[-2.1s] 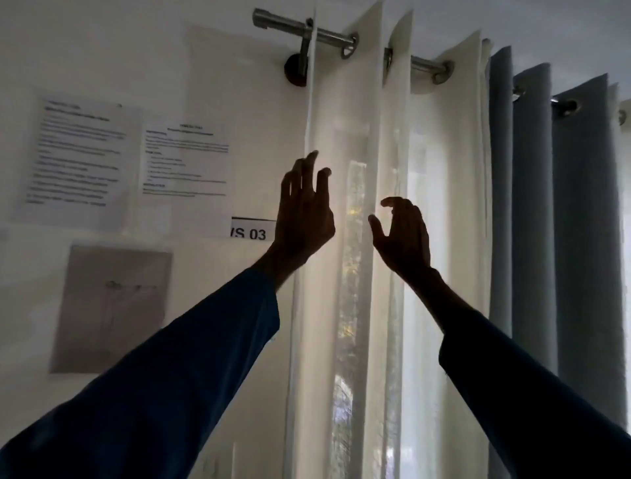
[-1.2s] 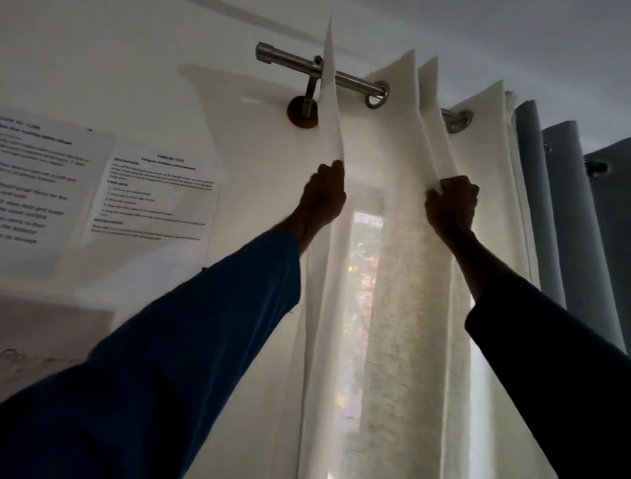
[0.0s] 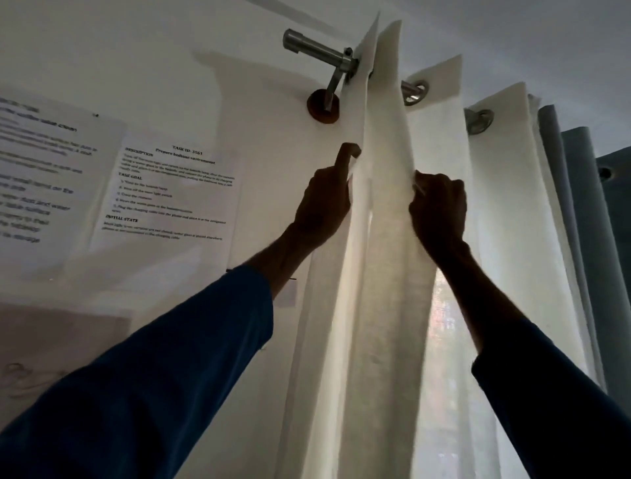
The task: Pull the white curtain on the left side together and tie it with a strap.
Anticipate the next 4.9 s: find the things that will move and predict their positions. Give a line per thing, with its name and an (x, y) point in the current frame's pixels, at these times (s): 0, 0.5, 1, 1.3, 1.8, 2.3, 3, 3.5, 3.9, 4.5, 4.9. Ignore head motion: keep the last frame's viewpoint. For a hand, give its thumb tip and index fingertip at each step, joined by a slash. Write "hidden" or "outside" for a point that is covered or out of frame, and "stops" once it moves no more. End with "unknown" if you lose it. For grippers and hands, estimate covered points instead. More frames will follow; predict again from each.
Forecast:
white sheer curtain: (409, 281) (415, 316) (440, 293) (434, 288) (431, 296) (428, 328) (438, 284) (418, 299) (427, 319) (429, 309) (422, 308)
left hand: (353, 173)/(352, 147) (361, 199)/(356, 211) (373, 194)/(362, 208) (366, 195)/(354, 207) (357, 211)/(351, 207) (372, 210)/(371, 224) (385, 215)/(385, 214) (391, 219)/(381, 205) (405, 230)/(410, 223) (395, 234)/(383, 234) (397, 227)/(380, 225)
right hand: (430, 193)/(416, 185) (391, 216)/(375, 217) (448, 193)/(461, 190) (446, 216)/(447, 216) (479, 240)/(467, 231) (404, 230)/(394, 231) (495, 218)/(507, 222) (440, 231)/(431, 233) (428, 237)/(430, 250) (473, 239)/(493, 224) (491, 230)/(492, 239)

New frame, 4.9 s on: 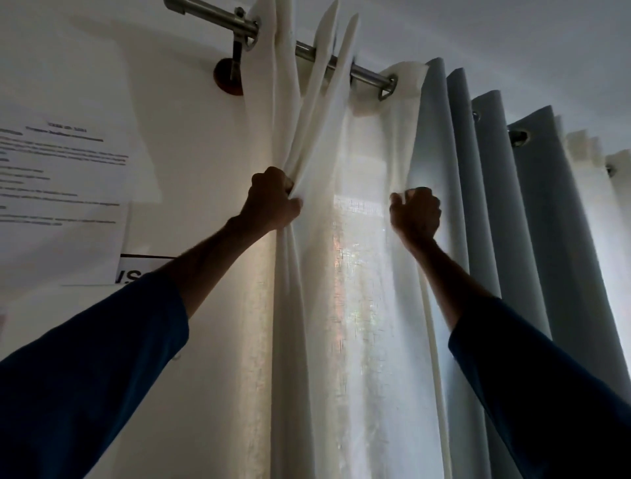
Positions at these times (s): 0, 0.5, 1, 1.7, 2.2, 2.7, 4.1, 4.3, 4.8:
white sheer curtain: (335, 277) (293, 274) (326, 278) (297, 313) (309, 297) (314, 324) (325, 449) (325, 445) (311, 430)
left hand: (301, 196)/(286, 195) (284, 202)/(275, 199) (296, 213)/(288, 206) (303, 198)/(296, 227) (316, 206)/(304, 192) (316, 240)/(298, 224) (349, 354)/(327, 359) (330, 371)/(329, 336) (297, 407)/(283, 398)
right hand: (398, 193)/(401, 203) (288, 159)/(298, 182) (391, 231)/(388, 219) (302, 243)/(297, 240) (317, 213)/(298, 223) (312, 254)/(304, 253) (308, 405)/(322, 379) (320, 398)/(325, 388) (315, 411)/(321, 393)

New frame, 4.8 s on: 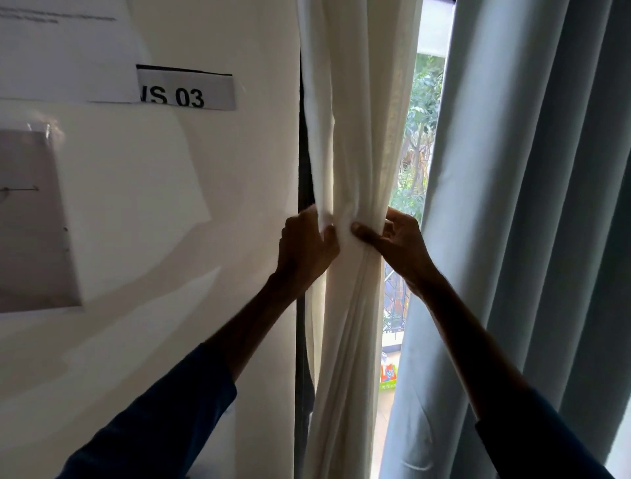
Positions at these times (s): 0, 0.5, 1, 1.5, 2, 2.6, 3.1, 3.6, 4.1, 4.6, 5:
white sheer curtain: (350, 242) (353, 219) (355, 226) (354, 241) (359, 268) (347, 325) (348, 321) (341, 341) (332, 348) (330, 354) (339, 350)
white fabric strap: hidden (308, 464) (308, 464) (308, 464) (308, 464) (308, 464) (298, 458) outside outside outside (333, 465)
left hand: (337, 223)/(324, 218) (339, 244)/(329, 264) (354, 237)/(344, 251) (375, 248)/(353, 264) (381, 300)/(350, 275) (317, 420)/(303, 419) (314, 424)/(313, 421) (305, 431)/(297, 437) (308, 434)/(299, 428) (301, 442)/(309, 442) (355, 427)/(333, 421)
right hand: (354, 226)/(359, 215) (352, 231)/(358, 240) (352, 251)/(362, 238) (353, 283)/(354, 270) (343, 322)/(352, 336) (331, 375)/(344, 371) (335, 395)/(350, 394) (326, 423)/(338, 420) (308, 446)/(314, 433) (307, 449)/(321, 422) (326, 438)/(329, 432)

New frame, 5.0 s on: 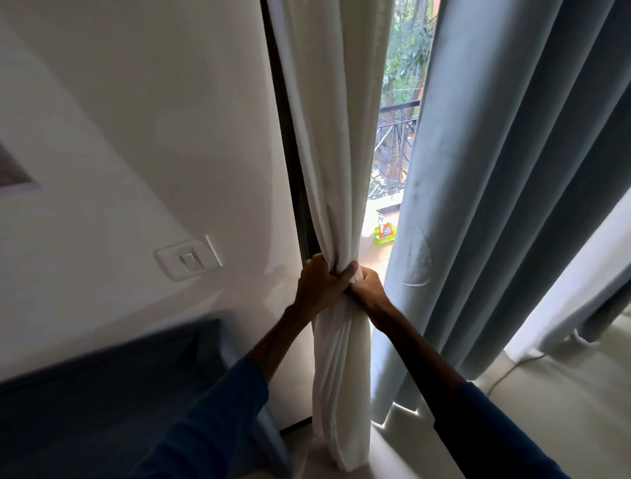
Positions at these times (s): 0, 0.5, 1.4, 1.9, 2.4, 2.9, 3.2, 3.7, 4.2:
white sheer curtain: (337, 198) (326, 191) (334, 195) (341, 200) (327, 205) (336, 208) (339, 207) (349, 205) (328, 199)
white fabric strap: (341, 275) (359, 260) (332, 292) (288, 288) (302, 295) (318, 287) (333, 292) (358, 280) (374, 260)
left hand: (359, 262)/(338, 262) (336, 243)/(321, 246) (345, 262)/(338, 264) (334, 276)/(333, 275) (320, 293)/(324, 278) (312, 278)/(312, 274) (330, 289)/(328, 270) (356, 296)/(353, 273) (343, 258)/(341, 251)
right hand: (333, 275)/(335, 271) (390, 259)/(386, 247) (347, 331)/(339, 328) (325, 290)/(344, 266) (326, 302)/(323, 294) (333, 308)/(333, 310) (331, 309)/(331, 301) (339, 302)/(346, 279) (393, 262)/(383, 260)

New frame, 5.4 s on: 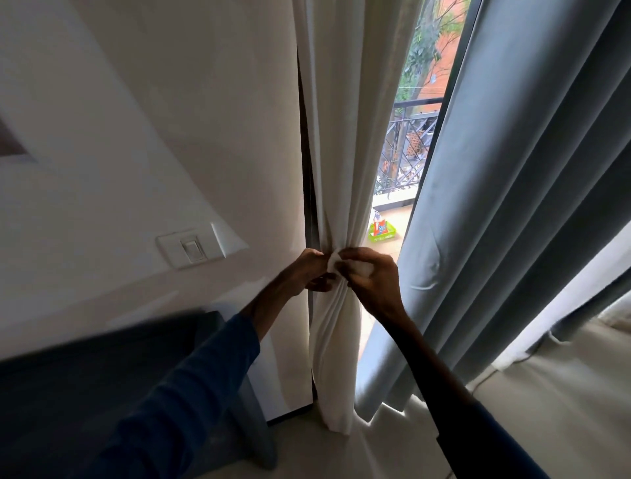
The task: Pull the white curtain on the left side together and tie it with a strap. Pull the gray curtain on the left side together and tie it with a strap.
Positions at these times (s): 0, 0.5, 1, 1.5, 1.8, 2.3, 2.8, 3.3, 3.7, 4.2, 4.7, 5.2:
white sheer curtain: (345, 188) (340, 191) (345, 195) (333, 184) hidden hidden hidden hidden hidden hidden hidden hidden
gray curtain: (508, 193) (508, 193) (508, 193) (508, 193) (508, 193) (508, 193) (508, 193) outside outside outside outside outside
white fabric strap: (340, 264) (336, 271) (344, 274) (337, 261) (342, 258) (351, 250) hidden hidden hidden hidden hidden hidden
left hand: (342, 260)/(338, 272) (332, 260)/(334, 271) (333, 264)/(335, 278) (337, 256)/(332, 277) (358, 226)/(363, 231) (480, 64)/(479, 61) outside outside unknown
right hand: (340, 267)/(340, 257) (349, 278)/(330, 263) (350, 282)/(341, 264) (361, 274)/(348, 256) (378, 249)/(367, 228) (540, 45)/(534, 31) outside unknown

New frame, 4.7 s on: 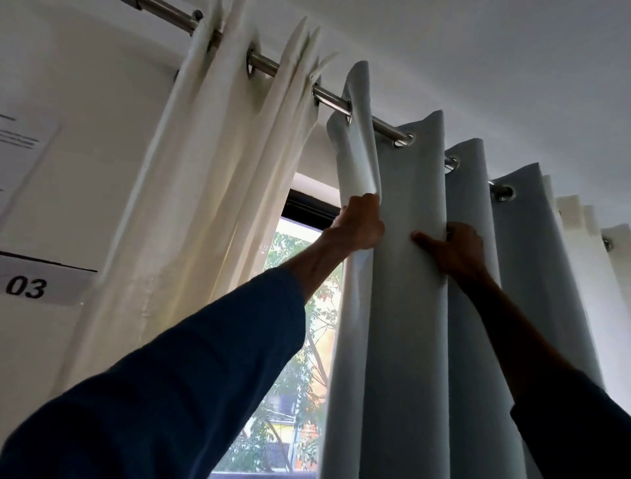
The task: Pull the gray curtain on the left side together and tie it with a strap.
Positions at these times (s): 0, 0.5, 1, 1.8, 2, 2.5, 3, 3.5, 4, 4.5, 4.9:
gray curtain: (444, 306) (425, 308) (456, 319) (457, 334) (464, 331) (457, 349) (427, 338) (437, 331) (441, 337) (443, 342) (453, 348)
left hand: (370, 223)/(366, 211) (338, 208)/(338, 205) (361, 247)/(363, 241) (363, 244)/(345, 257) (351, 250)/(345, 256) (345, 262)/(353, 267) (342, 263)/(341, 269) (349, 265)/(350, 254) (348, 283)/(356, 272) (350, 275)/(346, 292) (374, 257)/(359, 289)
right hand: (413, 233)/(435, 234) (345, 203)/(345, 212) (376, 244)/(374, 257) (346, 274)/(342, 272) (392, 265)/(396, 288) (450, 268)/(465, 264) (374, 235)/(375, 242) (357, 260)/(358, 248) (367, 264)/(370, 261) (357, 277)/(359, 276) (362, 287)/(357, 280)

